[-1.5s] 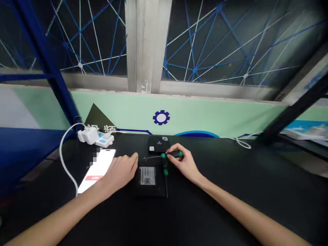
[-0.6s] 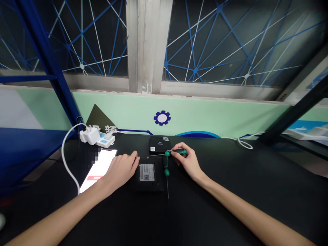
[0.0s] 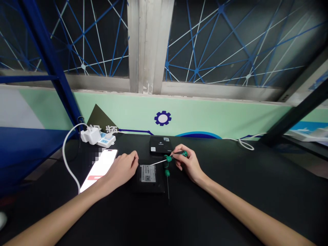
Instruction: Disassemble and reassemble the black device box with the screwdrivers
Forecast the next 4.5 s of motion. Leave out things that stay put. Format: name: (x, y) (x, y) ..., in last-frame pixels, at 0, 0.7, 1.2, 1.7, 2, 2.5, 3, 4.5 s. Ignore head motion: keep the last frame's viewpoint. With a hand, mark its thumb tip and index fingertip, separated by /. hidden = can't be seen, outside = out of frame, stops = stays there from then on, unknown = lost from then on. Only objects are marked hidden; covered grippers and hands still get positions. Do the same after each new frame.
left hand: (136, 158)/(136, 163) (144, 163)/(139, 163) (143, 163)/(139, 163) (146, 165)/(139, 164) (147, 167)/(139, 163) (145, 162)/(139, 164) (143, 164)/(141, 162) (141, 157)/(140, 162)
right hand: (173, 154)/(176, 153) (170, 154)/(174, 155) (171, 155)/(174, 156) (169, 155)/(173, 156) (168, 155)/(171, 156) (166, 157)/(169, 158) stops

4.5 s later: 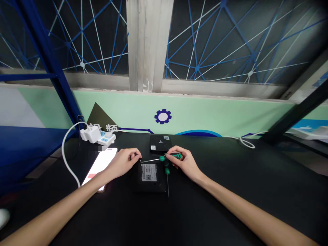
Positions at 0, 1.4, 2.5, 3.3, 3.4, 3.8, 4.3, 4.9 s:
green and black screwdriver: (166, 158) (165, 158) (176, 152) (179, 150) (179, 150) (175, 154) (170, 158) (174, 158)
right hand: (165, 155)/(169, 156) (165, 155)/(168, 157) (178, 144)/(178, 145) (180, 142)/(182, 144) (180, 142)/(183, 144) (177, 145)/(178, 148) (171, 148)/(173, 153) (174, 145)/(178, 153)

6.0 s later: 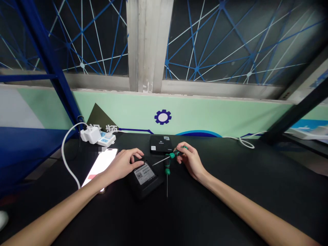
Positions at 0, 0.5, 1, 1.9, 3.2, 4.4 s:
green and black screwdriver: (174, 154) (171, 152) (174, 150) (162, 145) stops
right hand: (176, 146)/(179, 150) (175, 145)/(174, 143) (178, 143)/(177, 140) (158, 148)/(155, 145) (155, 154)/(157, 156) (157, 154)/(155, 154)

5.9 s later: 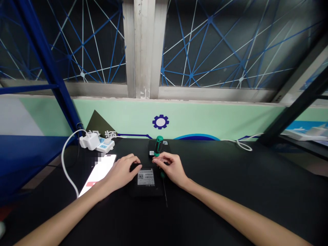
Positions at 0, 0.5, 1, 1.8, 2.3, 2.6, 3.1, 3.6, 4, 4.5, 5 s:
green and black screwdriver: (157, 150) (157, 151) (156, 151) (169, 146) (166, 148) (166, 148) (167, 147) (166, 147) (168, 148) (164, 150) (160, 151)
left hand: (141, 165)/(141, 166) (141, 164)/(141, 166) (141, 165)/(141, 166) (141, 165)/(140, 166) (140, 168)/(130, 171) (138, 170)/(127, 173) (138, 164)/(129, 175) (140, 164)/(138, 163) (138, 163)/(135, 165) (140, 163)/(137, 167) (138, 163)/(137, 167)
right hand: (153, 161)/(155, 162) (153, 160)/(155, 160) (153, 161)/(154, 161) (162, 152)/(163, 145) (160, 151)/(160, 148) (160, 150)/(160, 148) (161, 150)/(161, 149) (160, 150)/(159, 150) (161, 150)/(161, 151) (158, 155)/(156, 153) (154, 158)/(153, 163)

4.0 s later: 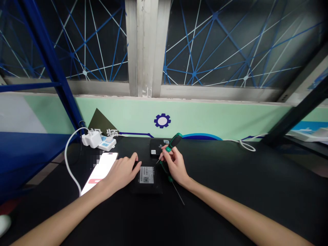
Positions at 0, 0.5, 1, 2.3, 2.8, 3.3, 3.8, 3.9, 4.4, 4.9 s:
green and black screwdriver: (170, 147) (166, 149) (161, 149) stops
right hand: (163, 149)/(162, 149) (160, 154)/(157, 152) (156, 157)/(155, 162) (154, 158)/(159, 165) (156, 158)/(154, 160) (154, 159)/(159, 164) (156, 157)/(154, 158) (156, 158)/(155, 160) (155, 159)/(159, 162) (156, 157)/(156, 160)

